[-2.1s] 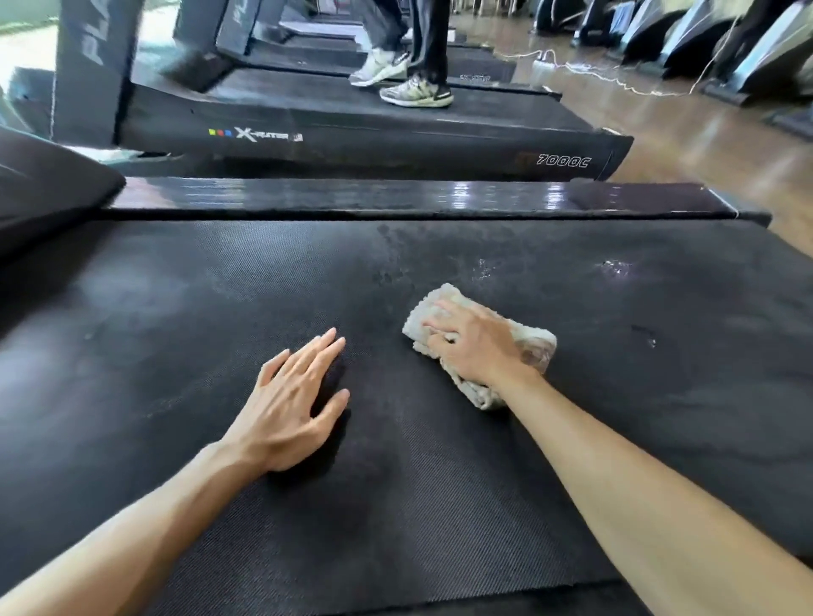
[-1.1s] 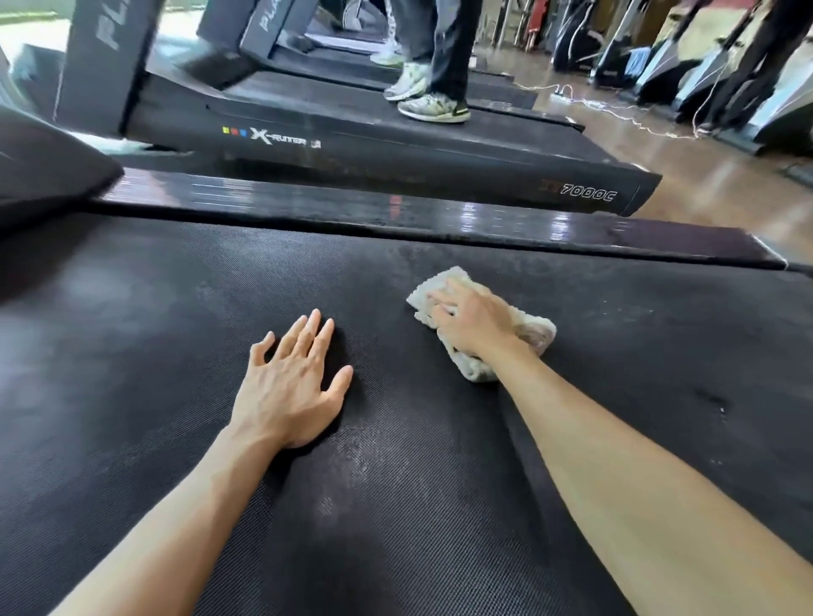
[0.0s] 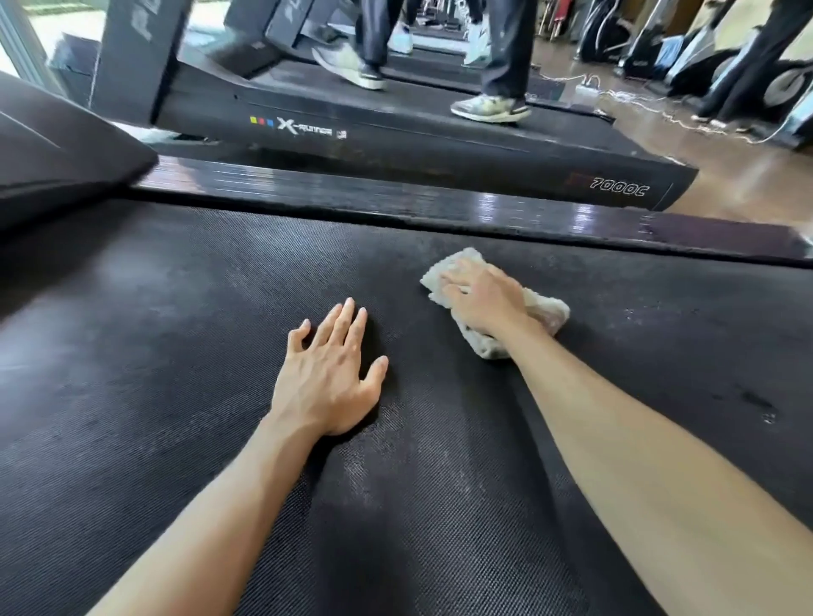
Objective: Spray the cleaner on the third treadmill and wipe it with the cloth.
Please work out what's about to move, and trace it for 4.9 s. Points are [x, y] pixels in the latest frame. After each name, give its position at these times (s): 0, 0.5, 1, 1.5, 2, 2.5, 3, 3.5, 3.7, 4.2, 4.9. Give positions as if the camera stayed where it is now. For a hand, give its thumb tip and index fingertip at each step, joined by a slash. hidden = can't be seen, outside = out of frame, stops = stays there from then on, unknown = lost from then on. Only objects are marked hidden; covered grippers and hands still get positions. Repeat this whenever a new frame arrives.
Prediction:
dirty off-white cloth: [493, 304] [512, 308] [521, 310] [526, 315] [540, 323] [521, 323] [536, 298] [435, 262] [505, 269] [416, 265] [407, 270]
left hand: [383, 354]/[361, 302] [381, 353]/[361, 303] [380, 353]/[360, 301] [381, 353]/[361, 303] [383, 353]/[362, 306] [384, 355]/[363, 305] [393, 346]/[348, 270] [394, 344]/[348, 268] stops
right hand: [445, 281]/[452, 268] [464, 282]/[460, 283] [476, 284]/[476, 288] [478, 287]/[485, 286] [497, 294]/[495, 309] [483, 296]/[484, 290] [492, 276]/[477, 278] [409, 246]/[418, 241] [473, 237]/[482, 246] [386, 251]/[388, 252] [383, 256]/[384, 254]

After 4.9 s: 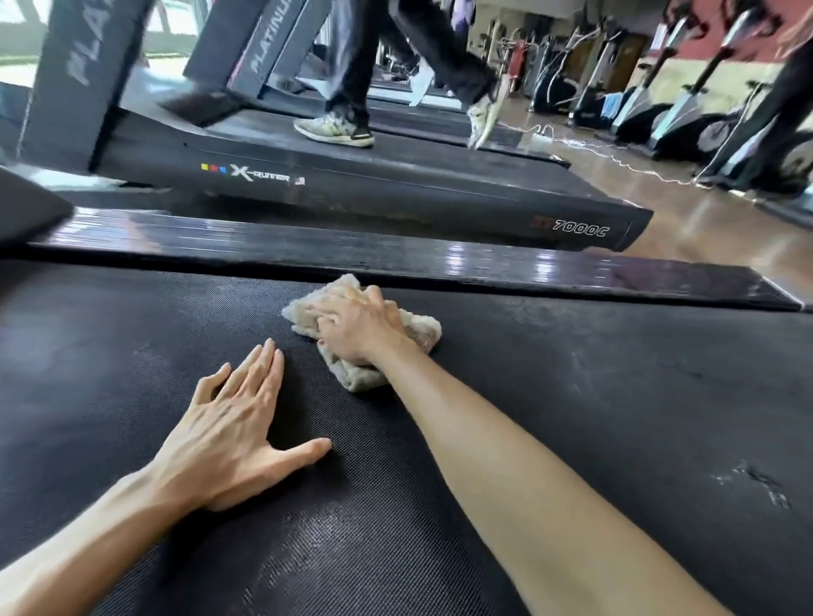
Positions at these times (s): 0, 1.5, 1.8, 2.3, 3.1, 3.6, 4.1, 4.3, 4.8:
dirty off-white cloth: [358, 333] outside outside outside outside outside outside outside outside
left hand: [324, 442]/[282, 337] outside outside/[622, 567] outside/[604, 574] outside/[602, 576] outside/[603, 577] outside/[603, 575] outside/[604, 575] outside/[603, 575]
right hand: [328, 319]/[333, 314] outside outside/[747, 570] outside outside outside outside outside outside

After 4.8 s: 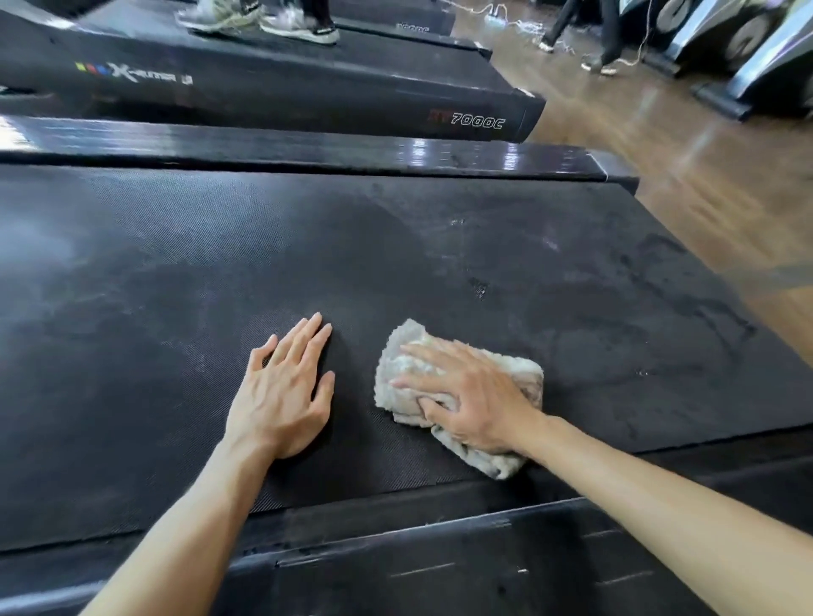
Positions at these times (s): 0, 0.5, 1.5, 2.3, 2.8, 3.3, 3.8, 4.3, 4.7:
dirty off-white cloth: [459, 396] [423, 361] [440, 306] [475, 331] [452, 291] [427, 262] [417, 247] [400, 235] [418, 216]
left hand: [328, 371]/[325, 324] [328, 370]/[326, 321] [327, 370]/[326, 322] [336, 298]/[340, 259] [332, 252]/[319, 218] stops
right hand: [422, 402]/[394, 387] [381, 354]/[361, 339] [406, 287]/[400, 285] [439, 310]/[422, 303] [420, 271]/[409, 259] [396, 245]/[385, 238] [387, 230]/[378, 221] [372, 217]/[365, 210] [385, 194]/[386, 197]

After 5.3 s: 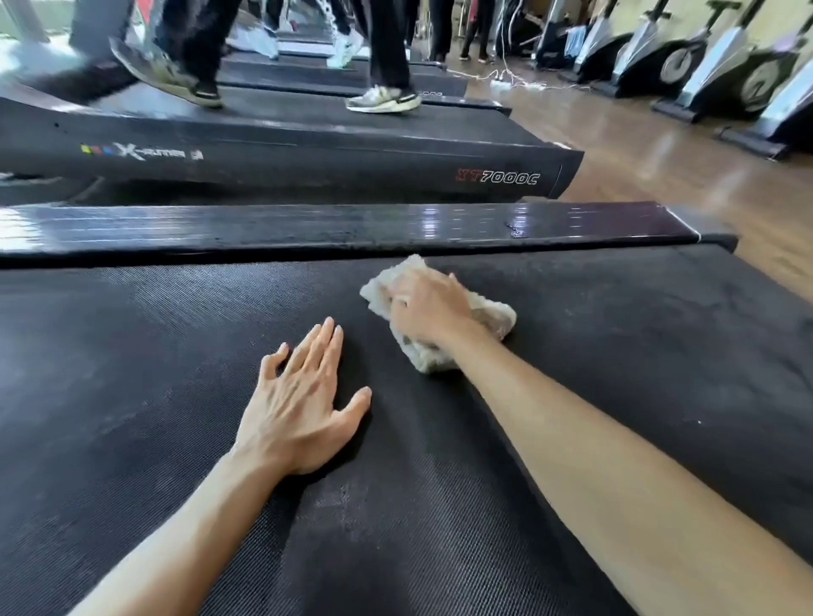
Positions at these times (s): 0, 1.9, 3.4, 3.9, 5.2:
dirty off-white cloth: [436, 315] [550, 311] outside outside outside
left hand: [364, 385]/[337, 318] [367, 384]/[335, 318] outside/[714, 561] outside/[736, 531] outside/[686, 541]
right hand: [398, 298]/[395, 293] [510, 286]/[505, 297] [784, 561]/[712, 516] outside/[809, 482] outside

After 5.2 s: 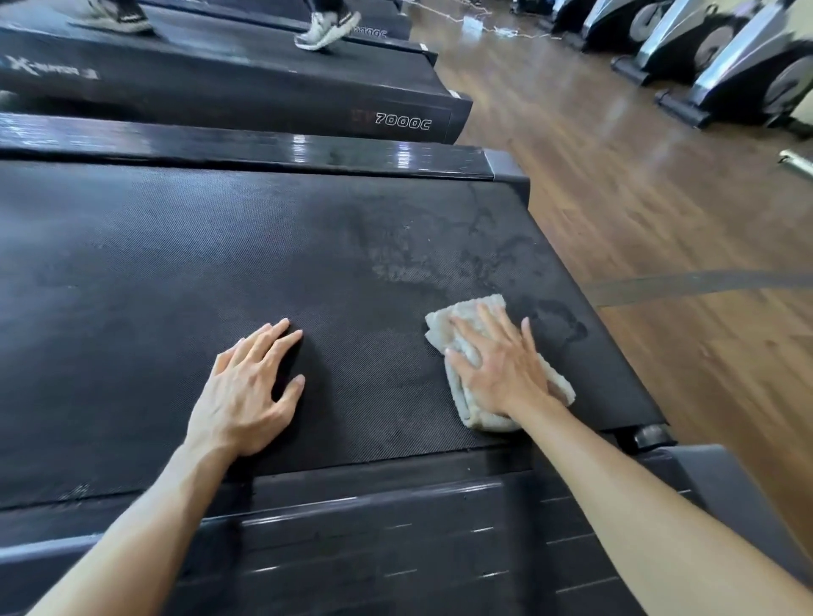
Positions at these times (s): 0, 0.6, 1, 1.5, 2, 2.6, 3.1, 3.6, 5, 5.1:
dirty off-white cloth: [495, 365] [454, 350] [370, 354] [369, 349] [404, 360] [347, 361] [469, 373] [365, 350] [411, 270] [455, 293]
left hand: [299, 378]/[298, 332] [295, 377]/[297, 334] [292, 340]/[286, 308] [415, 341]/[381, 302] [465, 364]/[445, 313] [385, 351]/[376, 311] [509, 366]/[503, 319] [399, 339]/[386, 302] [438, 264]/[433, 245] [488, 289]/[484, 272]
right hand: [453, 348]/[455, 316] [417, 333]/[415, 310] [446, 290]/[442, 266] [557, 349]/[575, 322] [553, 346]/[575, 320] [549, 347]/[574, 320] [549, 348]/[576, 321] [546, 345]/[569, 314] [537, 320]/[551, 294] [538, 321]/[550, 293]

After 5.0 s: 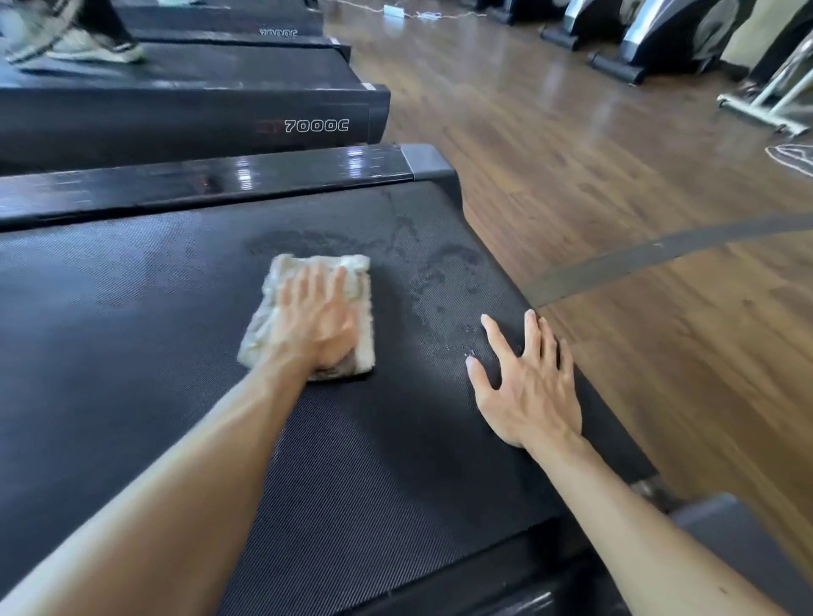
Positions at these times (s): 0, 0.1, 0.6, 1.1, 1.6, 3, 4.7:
dirty off-white cloth: [313, 316] [371, 338] [288, 317] [285, 312] [385, 326] [270, 243] [358, 220]
left hand: [342, 304]/[337, 279] [407, 329]/[403, 304] [324, 298]/[304, 264] [316, 295]/[301, 260] [422, 315]/[405, 273] [189, 295]/[153, 260] [189, 296]/[162, 260]
right hand: [474, 359]/[490, 316] [476, 360]/[489, 316] [476, 361]/[490, 317] [475, 359]/[490, 314] [477, 358]/[491, 315] [233, 252]/[230, 244] [328, 217]/[326, 203]

